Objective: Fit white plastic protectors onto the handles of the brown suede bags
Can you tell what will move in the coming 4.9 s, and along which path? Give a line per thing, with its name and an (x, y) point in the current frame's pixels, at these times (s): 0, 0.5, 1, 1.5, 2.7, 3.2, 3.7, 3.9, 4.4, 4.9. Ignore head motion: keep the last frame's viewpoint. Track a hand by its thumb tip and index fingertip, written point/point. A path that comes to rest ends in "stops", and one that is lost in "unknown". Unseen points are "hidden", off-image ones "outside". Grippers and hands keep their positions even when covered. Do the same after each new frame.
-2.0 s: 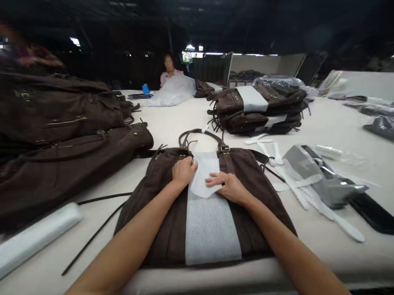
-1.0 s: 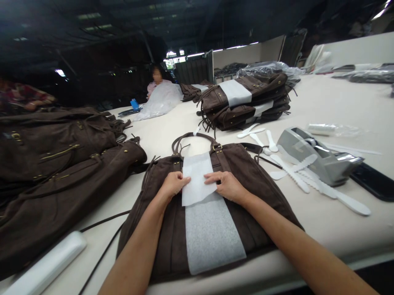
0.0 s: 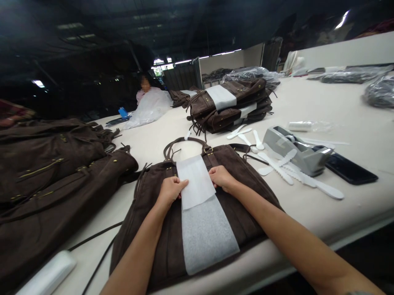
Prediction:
white foam wrap strip: (203, 213) (205, 212) (205, 212) (201, 212) (198, 195) (197, 192) (197, 195) (202, 210) (205, 211) (206, 210)
piece of clear tape: hidden hidden hidden hidden hidden (326, 143) (336, 160) (315, 170) (209, 202) (211, 202)
left hand: (190, 181)/(182, 187) (189, 183)/(182, 188) (188, 186)/(182, 189) (197, 193)/(199, 178) (197, 196)/(206, 190) (196, 194)/(205, 189) (199, 197)/(206, 190) (203, 202)/(210, 191) (202, 205)/(210, 190) (201, 205)/(209, 188)
right hand: (203, 172)/(205, 178) (202, 170)/(205, 175) (199, 197)/(196, 186) (198, 204)/(193, 187) (310, 146)/(313, 149) (338, 141)/(339, 149) (349, 162)/(349, 169) (319, 180)/(318, 178) (201, 198)/(206, 201) (203, 204)/(211, 202)

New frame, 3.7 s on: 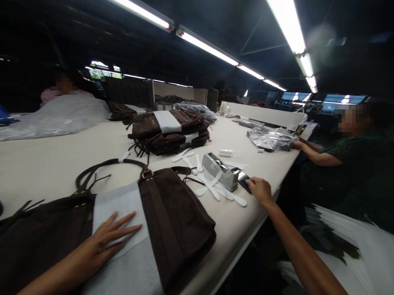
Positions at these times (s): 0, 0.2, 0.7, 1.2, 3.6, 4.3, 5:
white foam wrap strip: (122, 239) (126, 261) (131, 260) (133, 258) hidden (131, 259) (133, 255)
piece of clear tape: (244, 179) (230, 189) (139, 244) (143, 244) (140, 258) hidden hidden
piece of clear tape: hidden hidden hidden hidden (242, 184) (107, 265) (118, 259)
left hand: (125, 242)/(138, 228) (128, 247)/(142, 229) (127, 253)/(143, 227) (126, 253)/(142, 224) unknown
right hand: (248, 180)/(248, 186) (229, 198)/(230, 196) (123, 243)/(131, 245) (129, 250)/(140, 244) (244, 184)/(246, 189) (98, 260)/(109, 263) (117, 262)/(128, 254)

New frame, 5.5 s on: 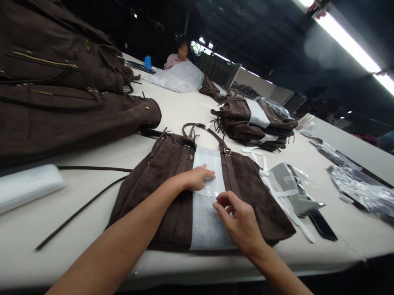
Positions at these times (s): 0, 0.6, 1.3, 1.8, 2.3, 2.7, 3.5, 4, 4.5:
white foam wrap strip: (209, 199) (209, 200) (203, 188) (204, 187) (207, 194) (209, 200) stops
piece of clear tape: hidden hidden hidden (332, 199) (323, 215) (221, 197) (201, 190) (208, 193) (208, 193)
left hand: (200, 186)/(216, 178) (201, 185)/(214, 175) (197, 180)/(208, 172) (198, 180)/(208, 171) unknown
right hand: (216, 204)/(216, 201) (274, 179)/(272, 164) (307, 187)/(308, 195) (345, 200)/(342, 207) (329, 221)/(327, 227) (233, 200)/(230, 204) (199, 198)/(207, 197) (232, 201)/(230, 191) (241, 183)/(245, 171)

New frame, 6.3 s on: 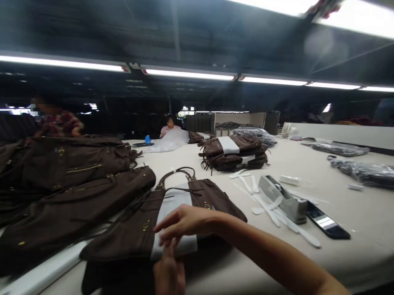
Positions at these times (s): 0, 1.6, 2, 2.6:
brown suede handbag: (169, 223) (198, 223) (201, 224) (196, 228)
white foam wrap strip: (176, 215) (210, 223) stops
right hand: (154, 247)/(149, 240) (282, 239)/(274, 245) (267, 248)/(258, 242) (258, 265)/(255, 262)

